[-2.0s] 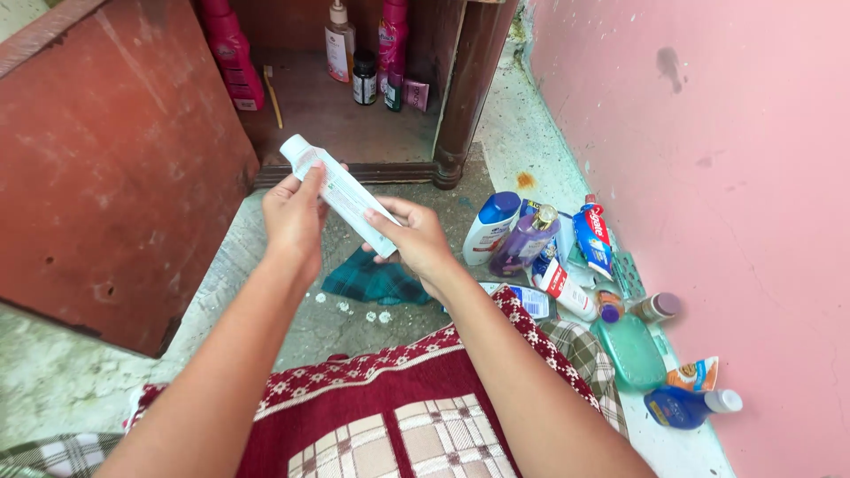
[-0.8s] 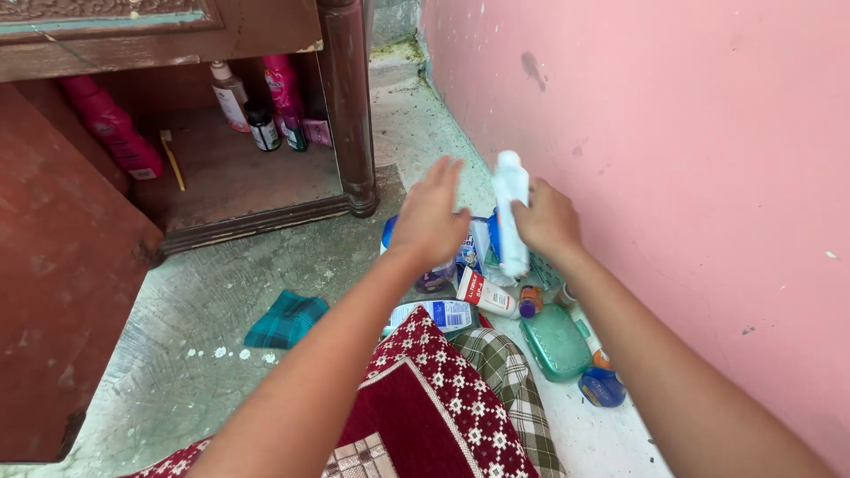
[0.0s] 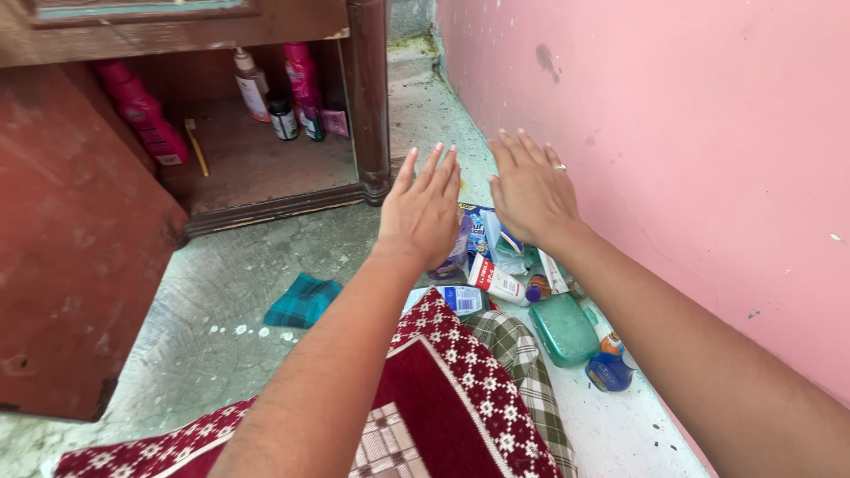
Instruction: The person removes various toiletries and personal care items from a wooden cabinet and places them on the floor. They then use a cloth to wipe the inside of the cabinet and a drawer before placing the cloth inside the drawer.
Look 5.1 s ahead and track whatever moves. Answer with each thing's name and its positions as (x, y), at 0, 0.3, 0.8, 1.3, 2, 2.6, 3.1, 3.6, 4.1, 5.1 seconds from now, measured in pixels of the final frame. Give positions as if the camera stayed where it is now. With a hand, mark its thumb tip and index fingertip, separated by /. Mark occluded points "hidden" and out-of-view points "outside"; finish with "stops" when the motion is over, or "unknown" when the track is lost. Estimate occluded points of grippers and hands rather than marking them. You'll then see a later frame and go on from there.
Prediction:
yellow toothbrush: (197, 147) (197, 147) (197, 147) (197, 147) (197, 147) (197, 147) (213, 146) (230, 155) (261, 167) (322, 208)
left hand: (455, 209)/(456, 161) (380, 210)/(371, 149) (254, 229)/(238, 168) (240, 215)/(227, 164) (242, 177)/(211, 152) (243, 173)/(208, 155) (239, 172)/(226, 169) (231, 180)/(219, 168) (260, 201)/(255, 197) (306, 188)/(314, 182)
right hand: (493, 180)/(496, 142) (399, 182)/(398, 140) (299, 214)/(281, 168) (272, 206)/(263, 171) (276, 196)/(271, 168) (265, 188)/(267, 161) (261, 185)/(263, 158) (261, 189)/(263, 161) (262, 181)/(273, 193) (327, 211)/(319, 234)

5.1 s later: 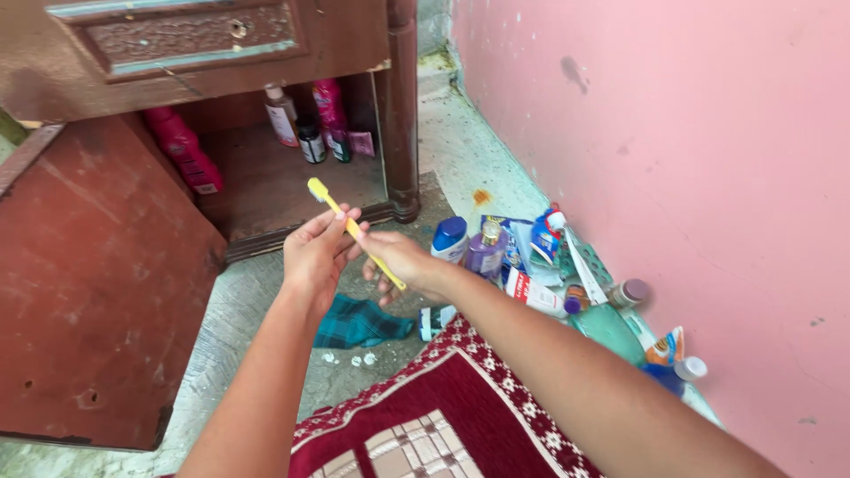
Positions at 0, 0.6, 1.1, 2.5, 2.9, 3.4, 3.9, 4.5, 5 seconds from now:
yellow toothbrush: (356, 232) (494, 190) (546, 251) (572, 258) stops
left hand: (342, 214)/(347, 208) (509, 189)/(496, 191) (554, 237)/(550, 219) (369, 227)/(358, 178) (287, 218)/(273, 175) (270, 208)/(257, 160) (262, 202)/(241, 156) (244, 196)/(214, 148) (246, 188)/(215, 157)
right hand: (363, 235)/(355, 258) (519, 225)/(537, 211) (577, 274)/(572, 267) (402, 219)/(395, 175) (318, 226)/(312, 176) (312, 200)/(289, 154) (304, 207)/(286, 164) (289, 195)/(272, 158) (283, 193)/(270, 157)

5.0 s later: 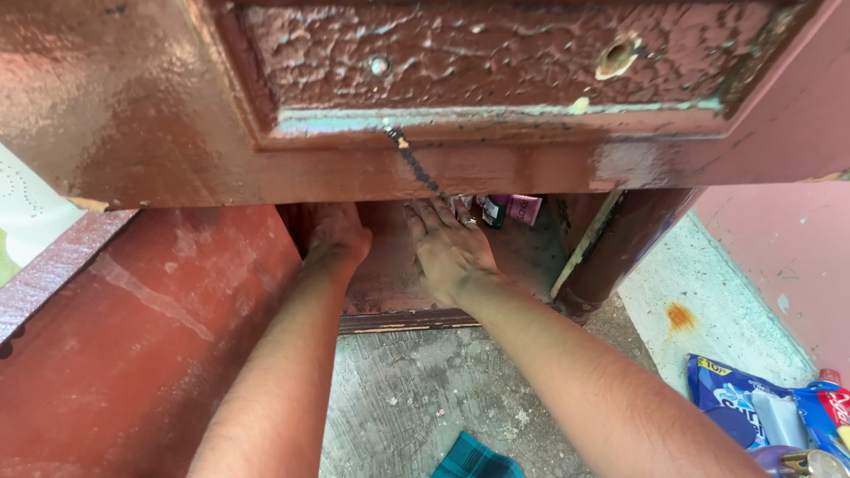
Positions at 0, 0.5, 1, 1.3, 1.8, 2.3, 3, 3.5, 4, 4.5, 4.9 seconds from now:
pink Softouch bottle: (318, 187) (324, 183) (354, 215) (355, 240) (411, 275) (458, 383) (493, 471) (464, 422) (485, 414) (496, 410) (507, 415)
left hand: (362, 224)/(335, 179) (374, 256)/(346, 169) (375, 238)/(368, 186) (376, 242)/(378, 193) (424, 234)/(390, 223) (409, 339)/(427, 338) outside/(489, 468) outside/(428, 417) outside/(450, 427) outside/(461, 426) outside/(469, 428)
right hand: (418, 260)/(412, 205) (415, 271)/(409, 211) (400, 276)/(394, 214) (412, 287)/(393, 223) (423, 317)/(441, 236) (438, 440)/(482, 395) (564, 459)/(510, 431) outside/(509, 412) outside/(507, 418) outside/(512, 418) outside/(520, 424)

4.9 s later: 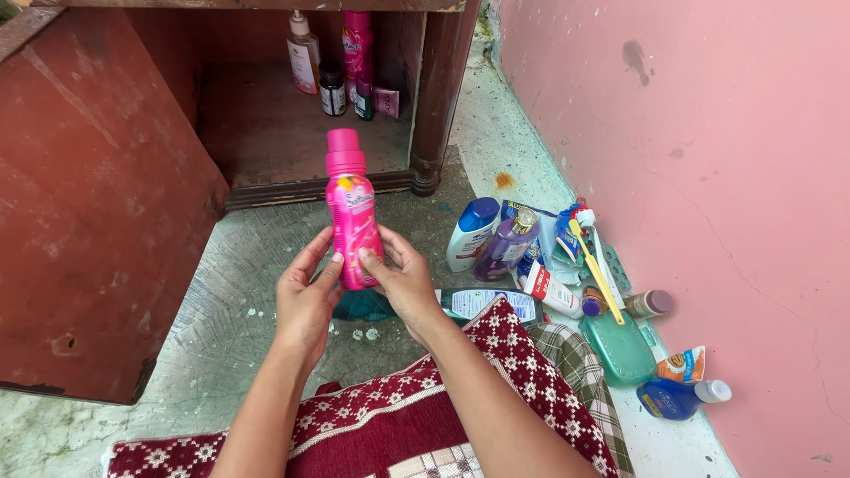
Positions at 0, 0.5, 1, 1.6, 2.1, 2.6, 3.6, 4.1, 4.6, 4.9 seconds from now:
pink Softouch bottle: (353, 211) (351, 221) (369, 215) (633, 302) (620, 318) stops
left hand: (339, 255)/(332, 228) (333, 238)/(348, 228) (360, 219)/(374, 216) (650, 316)/(631, 265) (633, 323)/(619, 291) (620, 314)/(622, 254) (338, 219)/(335, 158) (305, 163)/(294, 106) (308, 148)/(298, 96) (322, 148)/(309, 99)
right hand: (364, 253)/(370, 227) (387, 236)/(344, 246) (378, 249)/(381, 214) (634, 324)/(630, 276) (635, 341)/(620, 295) (675, 306)/(670, 234) (367, 228)/(370, 167) (358, 160)/(334, 109) (348, 149)/(334, 95) (343, 134)/(334, 87)

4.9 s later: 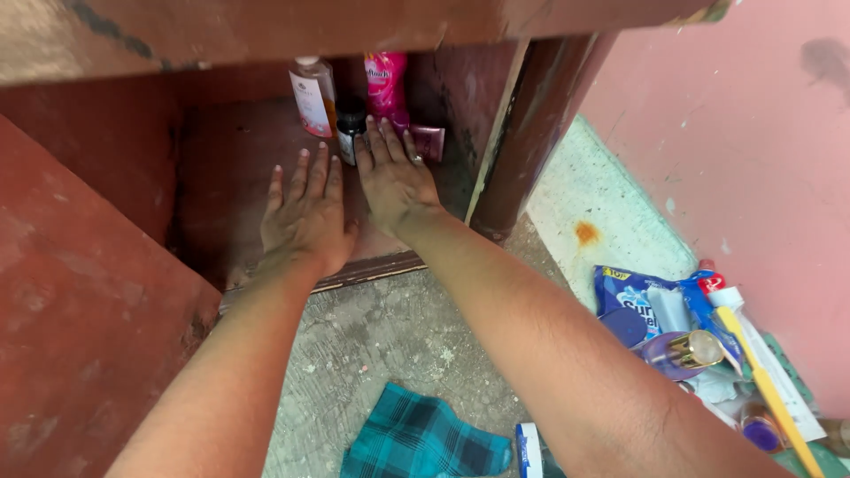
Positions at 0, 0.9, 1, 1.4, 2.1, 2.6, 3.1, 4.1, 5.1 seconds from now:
small green bottle with pink cap: (400, 125) (400, 125) (389, 154) (383, 171) (452, 315) (519, 431) (530, 469) outside outside
left hand: (353, 223)/(332, 157) (351, 236)/(327, 177) (352, 234)/(328, 175) (351, 238)/(326, 175) (408, 313)/(407, 240) (469, 404)/(442, 333) (500, 436)/(484, 359) outside outside
right hand: (379, 198)/(364, 136) (405, 181)/(406, 120) (409, 191)/(403, 141) (373, 180)/(394, 146) (459, 281)/(429, 256) (548, 398)/(498, 366) (511, 444)/(502, 387) outside outside

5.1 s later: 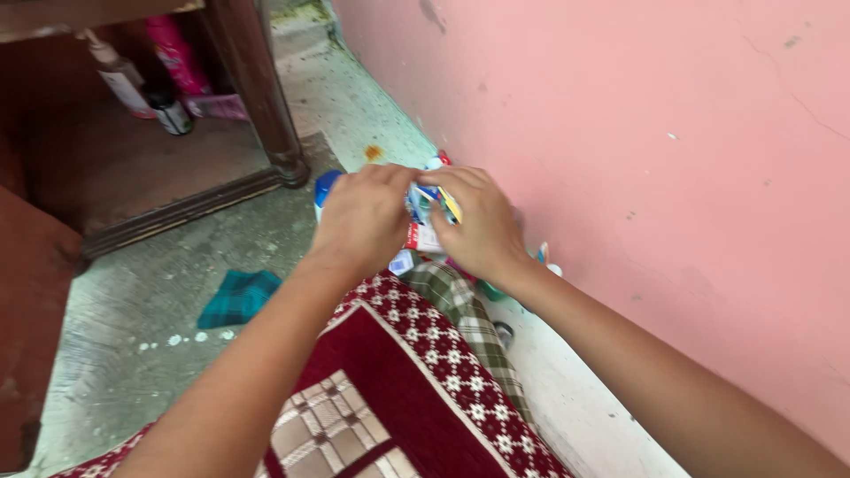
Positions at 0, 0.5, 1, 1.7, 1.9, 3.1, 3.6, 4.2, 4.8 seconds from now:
black supplement bottle with white label: (170, 113) (170, 113) (170, 113) (170, 113) (170, 113) hidden (176, 123) (178, 155) (170, 188)
left hand: (396, 209)/(414, 177) (202, 220)/(195, 157) (184, 198)/(152, 145) (172, 189)/(143, 139) (179, 182)/(147, 136) (175, 169)/(150, 135) (172, 169)/(143, 132) (186, 171)/(152, 142) (154, 206)/(163, 184)
right hand: (435, 209)/(422, 179) (240, 227)/(216, 169) (195, 210)/(188, 153) (191, 189)/(173, 137) (189, 183)/(179, 133) (174, 134)/(145, 78) (190, 137)/(162, 107) (154, 129)/(179, 111) (204, 188)/(195, 181)

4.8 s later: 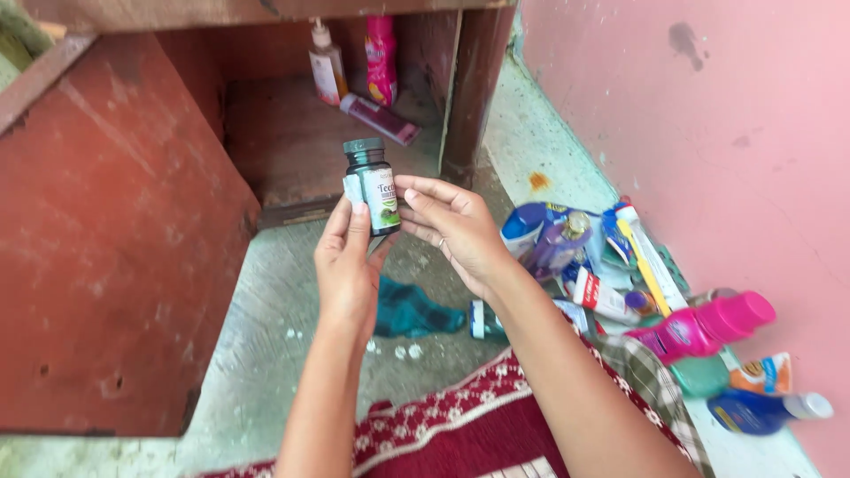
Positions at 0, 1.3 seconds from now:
black supplement bottle with white label: (372, 187) (419, 234)
left hand: (360, 207)/(364, 182) (424, 275)/(393, 236)
right hand: (413, 197)/(396, 184) (413, 235)/(405, 221)

